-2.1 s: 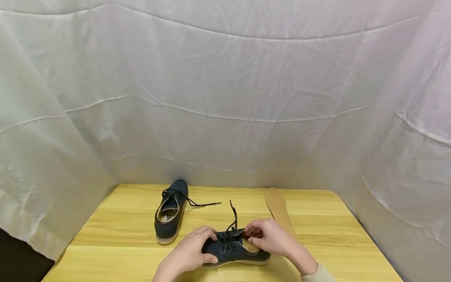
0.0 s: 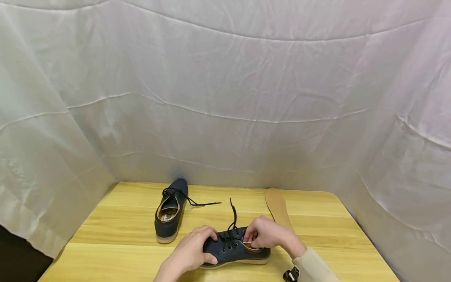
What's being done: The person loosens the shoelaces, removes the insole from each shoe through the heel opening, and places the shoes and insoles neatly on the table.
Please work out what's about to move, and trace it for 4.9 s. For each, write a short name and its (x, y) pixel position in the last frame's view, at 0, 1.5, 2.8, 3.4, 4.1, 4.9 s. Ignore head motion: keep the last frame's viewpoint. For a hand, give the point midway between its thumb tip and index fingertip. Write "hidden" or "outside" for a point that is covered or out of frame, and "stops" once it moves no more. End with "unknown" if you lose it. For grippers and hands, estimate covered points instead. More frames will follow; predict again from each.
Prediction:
tan insole: (250, 245) (250, 241) (253, 240) (257, 239) (264, 238) (266, 238)
right hand: (251, 244) (247, 236) (253, 228) (267, 227) (279, 226) (281, 229)

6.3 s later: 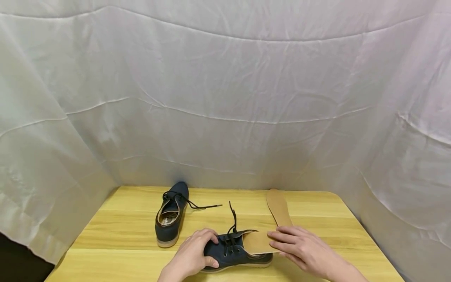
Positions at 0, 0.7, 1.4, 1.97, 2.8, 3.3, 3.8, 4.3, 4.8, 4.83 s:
tan insole: (267, 243) (269, 243) (273, 243) (276, 244) (279, 244) (282, 245) (287, 243) (293, 233) (300, 223) (300, 223)
right hand: (274, 248) (279, 248) (285, 250) (291, 251) (300, 253) (304, 256) (312, 257) (317, 250) (319, 240) (319, 239)

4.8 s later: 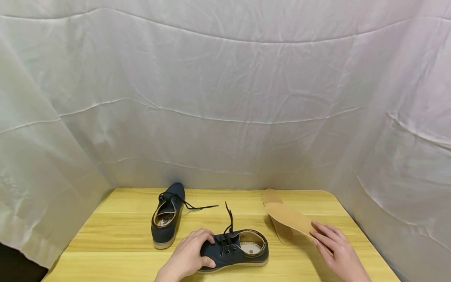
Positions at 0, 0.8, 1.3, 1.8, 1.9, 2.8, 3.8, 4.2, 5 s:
tan insole: (295, 222) (305, 210) (305, 213) (302, 216) stops
left hand: (218, 254) (218, 255) (218, 255) (218, 254) (218, 254) (218, 255) (218, 254) (218, 254) (223, 247)
right hand: (314, 236) (318, 222) (313, 223) (304, 225) (302, 224) (296, 209) (250, 221) (244, 230) (245, 231)

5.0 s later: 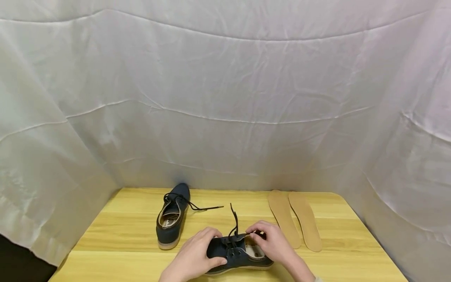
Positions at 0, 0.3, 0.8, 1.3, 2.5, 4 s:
navy lace-up shoe: (236, 254) (235, 253) (232, 254) (232, 253) (224, 242) (219, 217)
left hand: (227, 249) (232, 248) (235, 253) (232, 250) (220, 239) (213, 211)
right hand: (249, 233) (250, 233) (250, 234) (251, 236) (241, 239) (228, 215)

